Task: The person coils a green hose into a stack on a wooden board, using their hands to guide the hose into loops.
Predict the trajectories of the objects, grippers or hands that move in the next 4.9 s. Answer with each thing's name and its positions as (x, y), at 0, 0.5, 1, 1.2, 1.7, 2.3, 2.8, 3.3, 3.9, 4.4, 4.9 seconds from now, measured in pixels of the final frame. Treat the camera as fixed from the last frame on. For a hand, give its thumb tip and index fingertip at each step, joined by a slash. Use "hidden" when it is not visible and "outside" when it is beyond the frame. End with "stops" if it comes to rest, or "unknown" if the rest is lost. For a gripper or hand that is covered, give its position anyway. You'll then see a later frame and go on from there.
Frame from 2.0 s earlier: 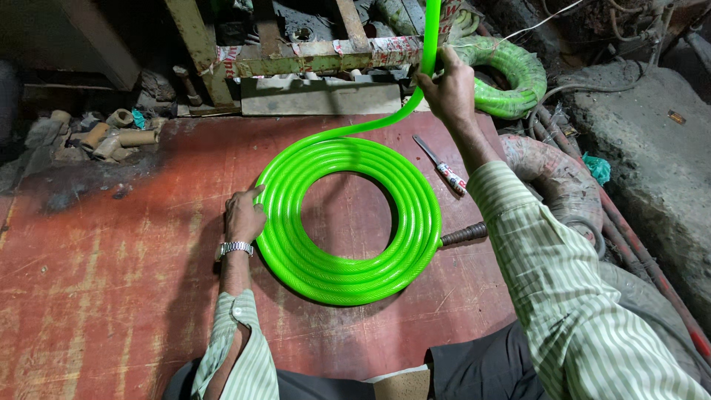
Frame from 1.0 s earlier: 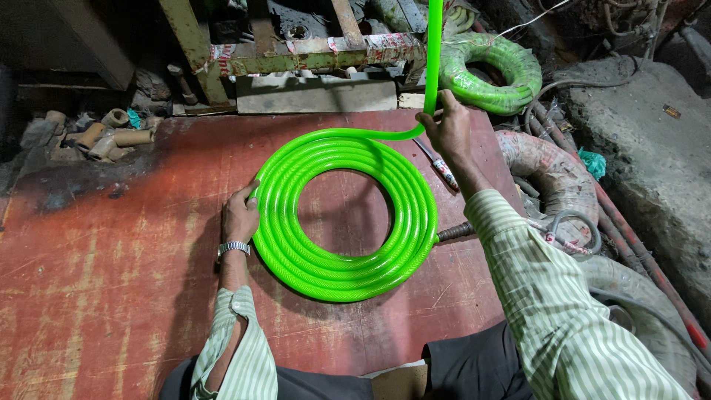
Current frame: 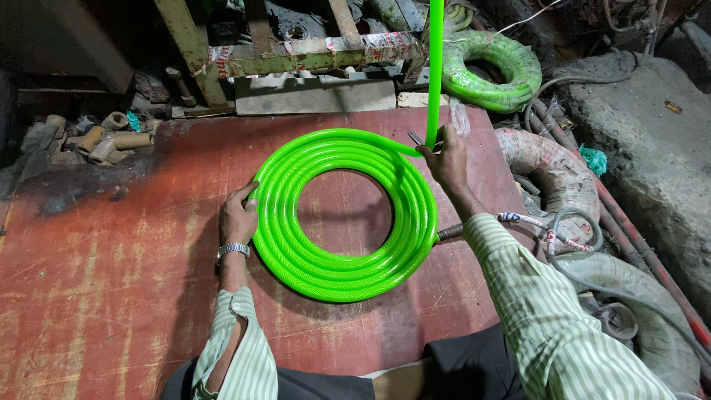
bright green hose: (345, 152) (345, 152) (346, 151) (350, 149) (367, 147) (366, 150) (357, 151) (360, 150) (357, 150) (353, 149) (351, 149)
left hand: (252, 201)/(257, 182) (253, 201)/(258, 184) (249, 188)/(253, 176) (281, 156)/(285, 146) (421, 31)/(375, 10) (345, 80)/(335, 63) (318, 116)/(309, 99) (300, 150)/(297, 133) (309, 175)/(305, 158) (312, 186)/(303, 163) (314, 199)/(306, 179)
right hand: (418, 146)/(437, 138) (418, 163)/(438, 155) (419, 177)/(434, 166) (417, 183)/(425, 163) (417, 194)/(412, 181) (415, 192)/(418, 175) (424, 173)/(430, 163) (416, 162)/(424, 149) (413, 165)/(424, 152) (415, 170)/(422, 162) (419, 172)/(427, 161)

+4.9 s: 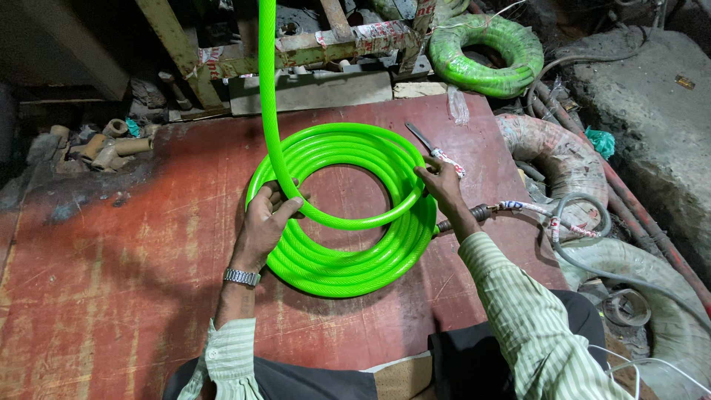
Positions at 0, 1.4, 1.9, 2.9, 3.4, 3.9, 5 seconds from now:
left hand: (304, 200)/(297, 181) (291, 197)/(276, 189) (266, 193)/(252, 179) (278, 206)/(263, 194) (281, 218)/(265, 196) (275, 209)/(262, 202) (263, 198)/(257, 181)
right hand: (416, 166)/(424, 155) (417, 187)/(422, 164) (364, 260)/(357, 247) (389, 269)/(388, 262) (394, 268)/(387, 265) (325, 289)/(321, 273) (324, 288)/(318, 274)

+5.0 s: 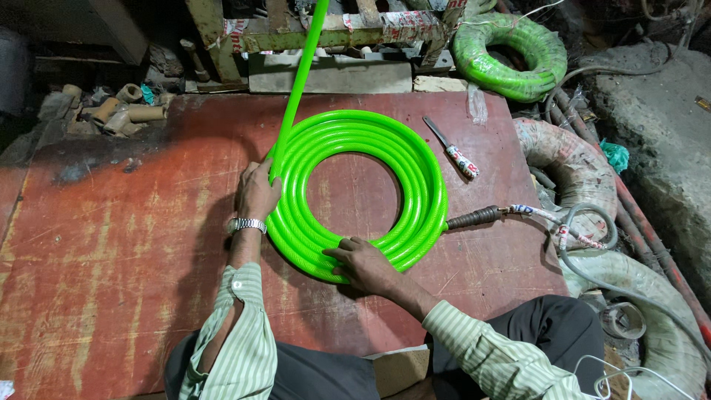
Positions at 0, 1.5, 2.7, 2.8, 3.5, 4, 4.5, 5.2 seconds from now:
left hand: (277, 178)/(272, 161) (272, 183)/(288, 170) (277, 179)/(282, 170) (277, 180)/(281, 170) (278, 190)/(279, 168) (278, 190)/(281, 168) (278, 190)/(281, 168) (256, 175)/(265, 154)
right hand: (332, 273)/(328, 259) outside (422, 62)/(431, 51) (424, 70)/(433, 57) (424, 100)/(439, 89) (442, 110)/(458, 105) (430, 127)/(448, 124) (428, 151)/(446, 145)

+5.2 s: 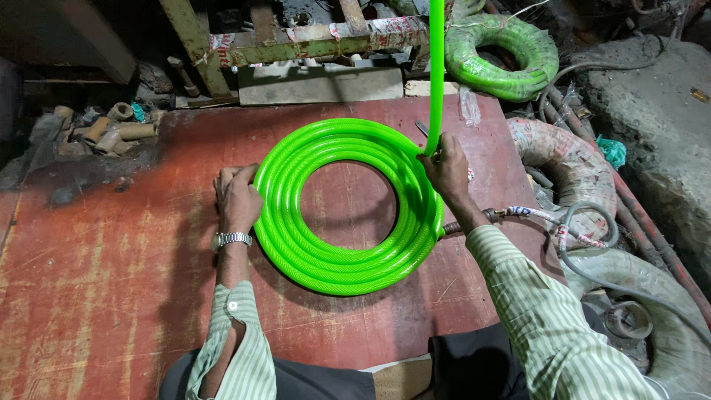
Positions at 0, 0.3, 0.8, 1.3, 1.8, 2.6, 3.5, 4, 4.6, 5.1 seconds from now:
left hand: (249, 188)/(257, 167) (258, 192)/(265, 173) (282, 222)/(274, 198) (277, 223)/(271, 198) (335, 147)/(321, 129) (310, 90)/(306, 90) (297, 153)/(298, 151) (304, 168)/(302, 164) (301, 177)/(299, 171) (305, 188)/(301, 185)
right hand: (421, 156)/(439, 149) (419, 165)/(436, 156) (427, 174)/(429, 160) (424, 182)/(429, 171) (425, 186)/(417, 168) (425, 178)/(420, 158) (412, 162)/(424, 150) (415, 178)/(423, 168) (417, 181)/(426, 171) (421, 182)/(427, 173)

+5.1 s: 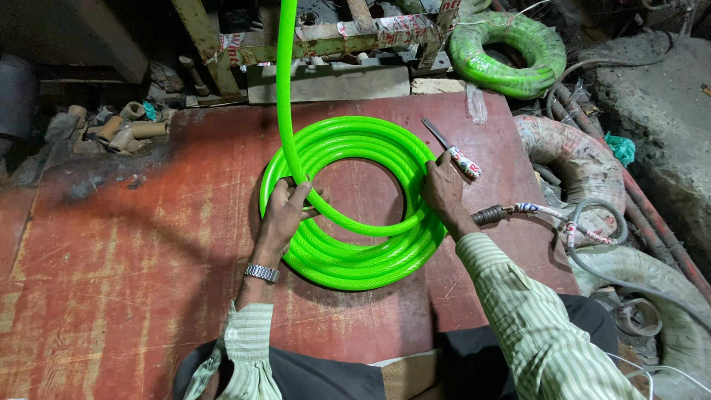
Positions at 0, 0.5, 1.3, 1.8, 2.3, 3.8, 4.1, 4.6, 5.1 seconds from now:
left hand: (310, 185)/(307, 182) (310, 192)/(291, 175) (290, 177)/(277, 164) (289, 192)/(276, 173) (288, 195)/(276, 178) (301, 198)/(308, 173) (300, 200)/(309, 175) (283, 200)/(288, 169) (284, 203)/(292, 183)
right hand: (425, 179)/(431, 170) (372, 246)/(367, 231) (387, 262)/(378, 252) (388, 263)/(388, 258) (389, 263)/(390, 258) (329, 225)/(330, 214) (391, 95)/(392, 99) unknown

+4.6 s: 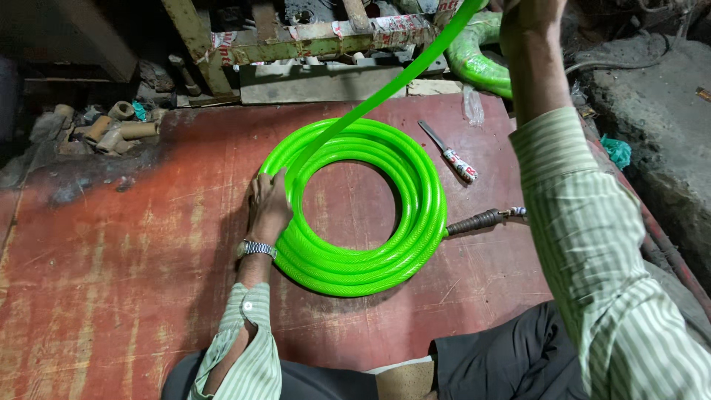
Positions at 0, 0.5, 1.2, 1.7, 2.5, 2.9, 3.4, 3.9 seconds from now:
left hand: (278, 202)/(282, 170) (279, 205)/(287, 184) (279, 202)/(284, 183) (281, 202)/(284, 183) (284, 202)/(284, 182) (286, 205)/(284, 182) (284, 191)/(299, 175) (279, 187)/(271, 156)

